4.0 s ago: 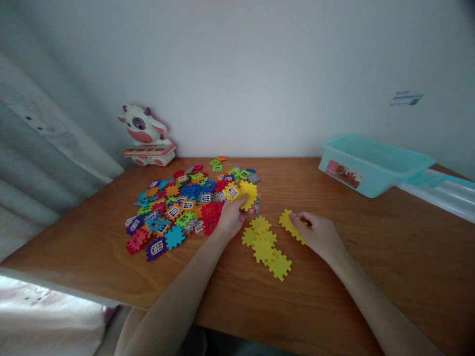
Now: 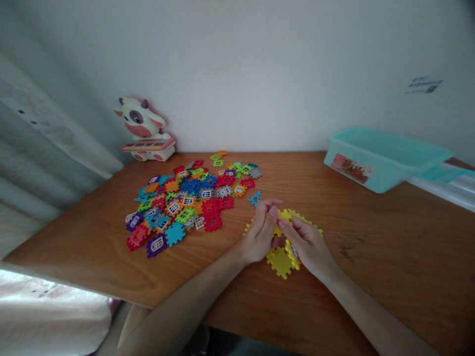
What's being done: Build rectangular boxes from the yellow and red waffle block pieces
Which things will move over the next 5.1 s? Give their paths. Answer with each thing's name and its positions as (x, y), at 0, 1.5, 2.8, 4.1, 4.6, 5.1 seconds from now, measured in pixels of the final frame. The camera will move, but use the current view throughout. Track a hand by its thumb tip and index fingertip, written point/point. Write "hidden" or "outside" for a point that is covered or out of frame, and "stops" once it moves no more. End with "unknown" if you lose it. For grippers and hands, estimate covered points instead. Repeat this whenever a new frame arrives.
yellow waffle block with white window: (292, 254) (292, 222) (282, 224) (288, 223) (288, 221) (293, 214)
yellow square waffle block: (281, 222) (269, 208) (272, 212) (280, 212) (279, 213) (281, 209)
left hand: (276, 209)/(281, 204) (267, 198)/(269, 194) (272, 199)/(275, 196) (277, 205)/(280, 203) (275, 205)/(278, 203) (277, 204)/(281, 201)
right hand: (276, 221)/(281, 237) (288, 216)/(286, 209) (277, 222)/(272, 213) (283, 221)/(280, 218) (280, 220)/(277, 216) (286, 214)/(283, 209)

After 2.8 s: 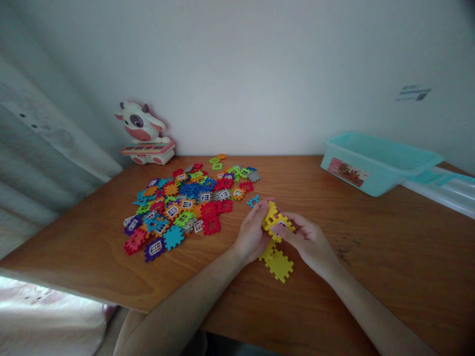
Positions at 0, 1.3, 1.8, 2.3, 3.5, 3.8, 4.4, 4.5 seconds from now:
yellow waffle block with white window: (280, 227) (285, 227) (286, 225) (290, 217) (289, 208) (289, 207) (287, 210) (274, 202)
yellow square waffle block: (270, 216) (278, 216) (276, 217) (279, 213) (275, 205) (277, 203) (276, 204) (278, 213)
left hand: (269, 203)/(273, 199) (275, 209)/(278, 207) (273, 208)/(275, 207) (275, 208)/(279, 204) (285, 221)/(271, 193) (288, 226)/(277, 193) (281, 218)/(277, 199) (270, 206)/(277, 205)
right hand: (274, 225)/(270, 217) (280, 224)/(277, 222) (277, 223)/(275, 220) (284, 217)/(280, 213) (297, 215)/(295, 224) (292, 219)/(293, 224) (289, 222)/(285, 213) (290, 223)/(291, 210)

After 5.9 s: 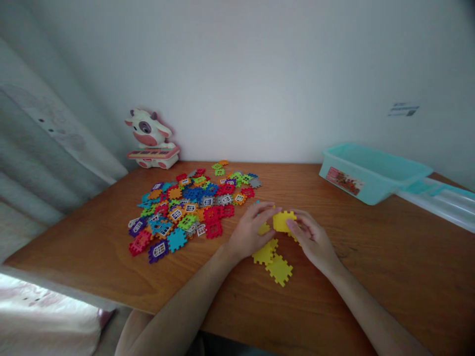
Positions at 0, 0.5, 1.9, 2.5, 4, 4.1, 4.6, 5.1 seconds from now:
yellow waffle block with white window: (274, 212) (272, 215) (245, 199) (258, 204) (276, 238) (274, 237) (273, 236) hidden
yellow square waffle block: (284, 222) (283, 221) (253, 202) (268, 214) (277, 225) (276, 226) (273, 223) (263, 224)
long yellow rectangular waffle block: hidden hidden (308, 223) (305, 222) (296, 223) (294, 225) (284, 218) (281, 230)
left hand: (276, 230)/(281, 209) (282, 235)/(274, 201) (246, 191)/(256, 198) (266, 212)/(264, 206) (276, 217)/(279, 213) (275, 216)/(280, 218) (276, 218)/(278, 209) (266, 237)/(275, 211)
right hand: (289, 221)/(285, 218) (285, 228)/(281, 224) (306, 208)/(305, 207) (302, 210)/(300, 209) (293, 218)/(284, 212) (296, 218)/(284, 213) (291, 225)/(280, 213) (282, 242)/(279, 218)

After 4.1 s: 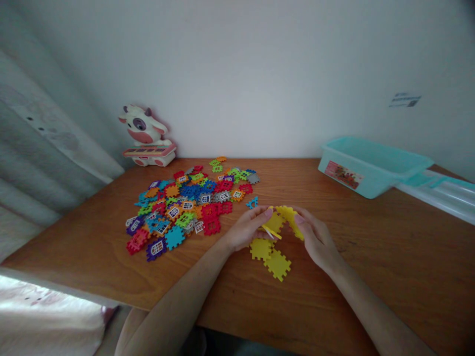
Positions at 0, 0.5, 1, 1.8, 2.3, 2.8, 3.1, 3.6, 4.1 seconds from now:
yellow square waffle block: (274, 222) (271, 219) (261, 220) (260, 222) (259, 224) (258, 226) (258, 226) (263, 225) (267, 224)
long yellow rectangular waffle block: (292, 221) (282, 213) (279, 226) (279, 227) (276, 231) (273, 235) (273, 236) (280, 230) (283, 226)
left hand: (273, 211)/(278, 213) (274, 214)/(276, 204) (264, 233)/(273, 207) (265, 236)/(272, 206) (263, 237)/(273, 207) (257, 233)/(270, 208) (261, 229)/(273, 209) (260, 212)/(270, 209) (268, 207)/(278, 212)
right hand: (294, 214)/(283, 208) (289, 221)/(278, 208) (280, 237)/(277, 214) (280, 238)/(277, 215) (277, 240)/(272, 218) (272, 243)/(266, 221) (271, 244)/(264, 221) (288, 232)/(272, 214) (287, 227)/(281, 209)

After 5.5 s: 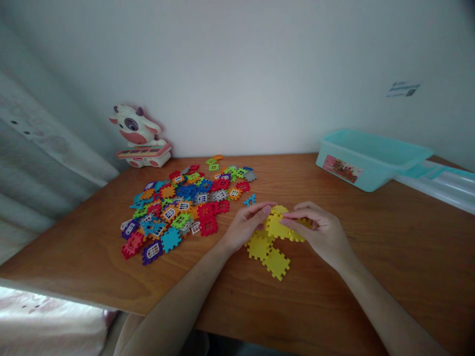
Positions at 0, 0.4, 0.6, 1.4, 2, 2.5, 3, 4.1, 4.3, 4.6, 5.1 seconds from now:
long yellow rectangular waffle block: (284, 225) (285, 225) (284, 225) (284, 222) (285, 222) (286, 223) (284, 223) (287, 219) (287, 220) (279, 210) (286, 203)
left hand: (270, 208)/(277, 206) (271, 208)/(278, 207) (268, 206)/(276, 206) (277, 221)/(275, 208) (280, 226)/(279, 213) (281, 226)/(283, 216) (281, 224)/(284, 216) (282, 227)/(277, 205) (280, 225)/(277, 206) (263, 201)/(263, 196) (268, 206)/(269, 197)
right hand: (283, 220)/(284, 217) (284, 218)/(285, 215) (285, 219)/(284, 215) (282, 220)/(282, 209) (284, 223)/(282, 213) (283, 224)/(282, 215) (283, 224)/(282, 215) (285, 219)/(283, 204) (284, 217)/(284, 204) (288, 212)/(283, 204) (290, 210)/(287, 201)

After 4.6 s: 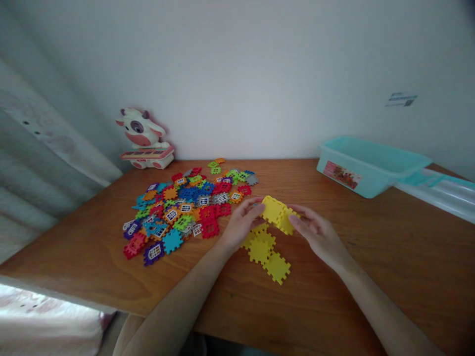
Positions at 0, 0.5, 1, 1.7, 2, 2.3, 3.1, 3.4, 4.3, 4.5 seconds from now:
yellow waffle block with white window: hidden (274, 225) (274, 225) (265, 206) (278, 214) (279, 213) (237, 189) stops
yellow square waffle block: (273, 216) (275, 214) (263, 213) (256, 202) (267, 208) (266, 207) (243, 197) stops
long yellow rectangular waffle block: (280, 215) (287, 208) (287, 208) (275, 201) (285, 216) (287, 213) (252, 202) (253, 204) (253, 208) (254, 208)
yellow square waffle block: (260, 250) (260, 250) (260, 250) (260, 250) (260, 250) (260, 250) (258, 249) (270, 230) (284, 223) (284, 223)
left hand: (264, 205)/(264, 200) (269, 209)/(270, 201) (278, 231)/(272, 211) (267, 210)/(263, 204) (278, 224)/(273, 211) (277, 221)/(270, 207) (233, 189)/(238, 193) (231, 191)/(239, 195) stops
right hand: (289, 216)/(283, 208) (290, 214)/(287, 205) (293, 211)/(289, 214) (281, 223)/(286, 214) (280, 229)/(279, 231) (280, 228)/(277, 226) (259, 263)/(255, 240) (271, 237)/(272, 222) (255, 256)/(250, 234) (258, 257)/(254, 242)

